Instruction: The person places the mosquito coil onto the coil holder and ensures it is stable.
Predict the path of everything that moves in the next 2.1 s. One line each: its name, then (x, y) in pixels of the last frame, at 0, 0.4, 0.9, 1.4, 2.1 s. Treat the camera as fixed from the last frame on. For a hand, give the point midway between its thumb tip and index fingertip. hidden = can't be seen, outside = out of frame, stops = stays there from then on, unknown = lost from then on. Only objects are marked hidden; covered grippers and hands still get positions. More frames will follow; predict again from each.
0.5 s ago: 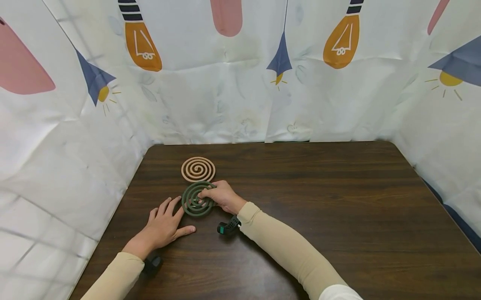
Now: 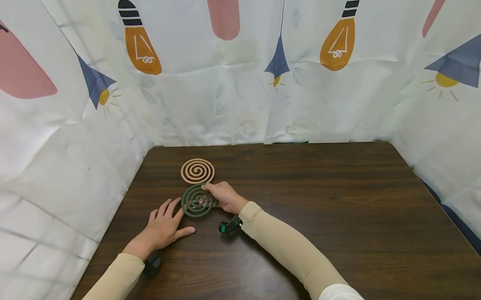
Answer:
right hand: (193, 192) (197, 186) (205, 187) (212, 188) (248, 177)

